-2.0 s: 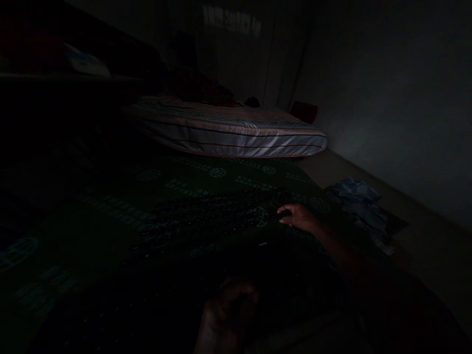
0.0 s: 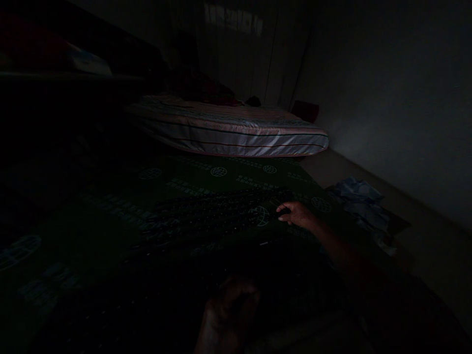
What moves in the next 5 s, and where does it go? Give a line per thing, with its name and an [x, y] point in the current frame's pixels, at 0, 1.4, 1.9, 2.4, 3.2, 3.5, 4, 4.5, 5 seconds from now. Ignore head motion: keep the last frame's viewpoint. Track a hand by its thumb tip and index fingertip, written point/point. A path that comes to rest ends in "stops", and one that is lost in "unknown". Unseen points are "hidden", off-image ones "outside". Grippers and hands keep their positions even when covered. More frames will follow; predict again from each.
wire keycap puller: hidden hidden [301, 301] [315, 307] [328, 315] [338, 301] [324, 288] [302, 276] [295, 277]
left hand: [256, 294]/[258, 298] [257, 294]/[259, 296] [273, 327]/[276, 304] [279, 329]/[283, 330] [280, 332]/[283, 306] [253, 291]/[252, 274] [247, 284]/[247, 272] [253, 288]/[253, 277] [267, 305]/[272, 290]
right hand: [281, 219]/[277, 213] [304, 212]/[302, 224] [308, 271]/[291, 300] [288, 310]/[287, 304] [314, 314]/[314, 317] [322, 294]/[322, 300] [308, 284]/[308, 287] [288, 286]/[289, 282] [286, 282]/[284, 283]

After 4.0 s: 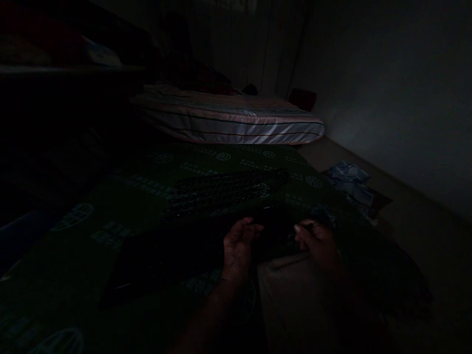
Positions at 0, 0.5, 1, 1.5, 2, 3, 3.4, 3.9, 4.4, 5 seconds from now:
wire keycap puller: [308, 229] [293, 224] [288, 225] [289, 226] [293, 227] [314, 220] [308, 222] hidden hidden hidden
black keycap: hidden hidden hidden hidden hidden [283, 229] [278, 224] [274, 226] [286, 196] [285, 187]
left hand: [254, 225]/[253, 221] [258, 229]/[257, 224] [268, 240]/[271, 232] [282, 241]/[285, 229] [280, 241]/[285, 232] [279, 232]/[280, 230] [276, 225]/[276, 228] [274, 226]/[274, 225] [272, 225]/[268, 219] [270, 228]/[268, 223]
right hand: [297, 227]/[297, 231] [283, 230]/[284, 230] [281, 227]/[280, 231] [282, 224]/[279, 230] [285, 224]/[281, 230] [306, 213]/[298, 222] [305, 218]/[295, 223] [280, 232]/[270, 229] [289, 201]/[284, 199] [286, 190]/[284, 187]

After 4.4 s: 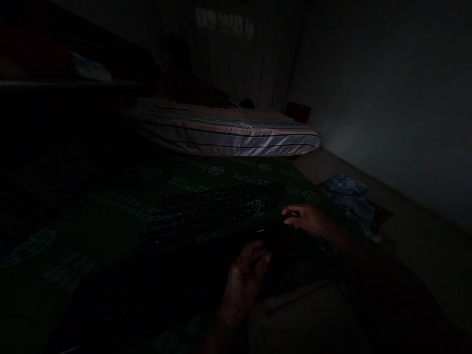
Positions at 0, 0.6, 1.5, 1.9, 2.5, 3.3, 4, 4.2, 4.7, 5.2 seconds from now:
black keycap: [284, 216] [283, 204] [282, 203] [281, 203] [281, 203] [280, 203] [280, 202] [280, 203] hidden hidden
left hand: [267, 256]/[263, 246] [266, 258]/[264, 251] [267, 259]/[266, 252] [268, 260]/[267, 254] [268, 260]/[267, 254] [268, 261]/[268, 254] [268, 263]/[268, 255] [268, 262]/[267, 255] [270, 263]/[269, 254] [270, 267]/[272, 256]
right hand: [287, 223]/[282, 219] [284, 207]/[281, 204] [283, 207]/[280, 204] [283, 206]/[280, 203] [283, 207]/[280, 202] [284, 206]/[279, 203] [284, 205]/[280, 203] [284, 205]/[280, 202] [293, 194]/[300, 206] [301, 227]/[304, 238]

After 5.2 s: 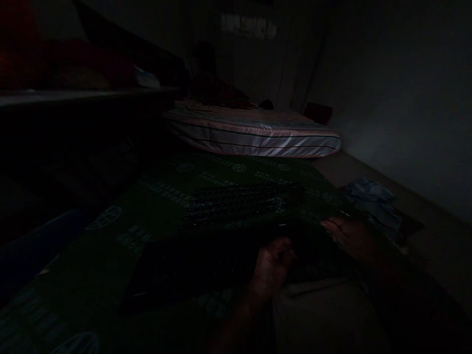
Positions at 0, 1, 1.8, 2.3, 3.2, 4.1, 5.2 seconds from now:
wire keycap puller: [338, 220] [324, 244] [334, 238] [331, 243] [320, 242] [321, 243] [335, 246]
left hand: [292, 254]/[293, 245] [292, 258]/[299, 258] [293, 254]/[297, 250] [293, 249]/[295, 244] [294, 252]/[298, 247] [300, 261]/[305, 254] [314, 261]/[312, 258]
right hand: [323, 222]/[325, 233] [307, 244]/[308, 243] [318, 234]/[318, 239] [315, 239]/[316, 244] [311, 245]/[309, 249] [310, 246]/[313, 247] [317, 249]/[322, 252]

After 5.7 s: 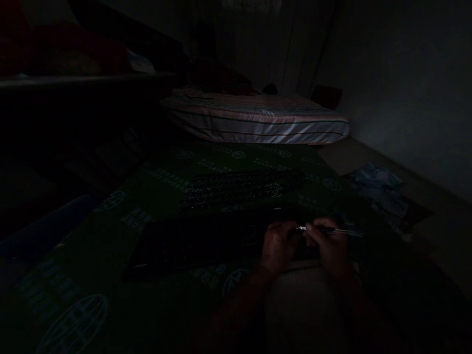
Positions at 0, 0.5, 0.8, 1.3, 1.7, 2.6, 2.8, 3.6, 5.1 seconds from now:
wire keycap puller: [329, 230] [309, 230] [299, 232] [301, 232] [305, 233] [311, 236] [311, 236] [310, 219] [307, 202]
black keycap: [298, 229] [290, 222] [284, 221] [285, 221] [289, 222] [290, 225] [291, 225] [294, 217] [298, 195]
left hand: [296, 237]/[301, 230] [292, 228]/[288, 224] [291, 226]/[282, 221] [292, 227]/[284, 220] [294, 230]/[287, 222] [287, 229]/[286, 221] [287, 230]/[287, 221] [287, 224]/[286, 216] [287, 226]/[289, 220]
right hand: [309, 225]/[311, 226] [301, 228]/[296, 220] [291, 230]/[285, 220] [291, 230]/[285, 222] [297, 227]/[287, 224] [298, 229]/[289, 225] [299, 229]/[289, 225] [294, 222]/[294, 220] [297, 200]/[297, 197]

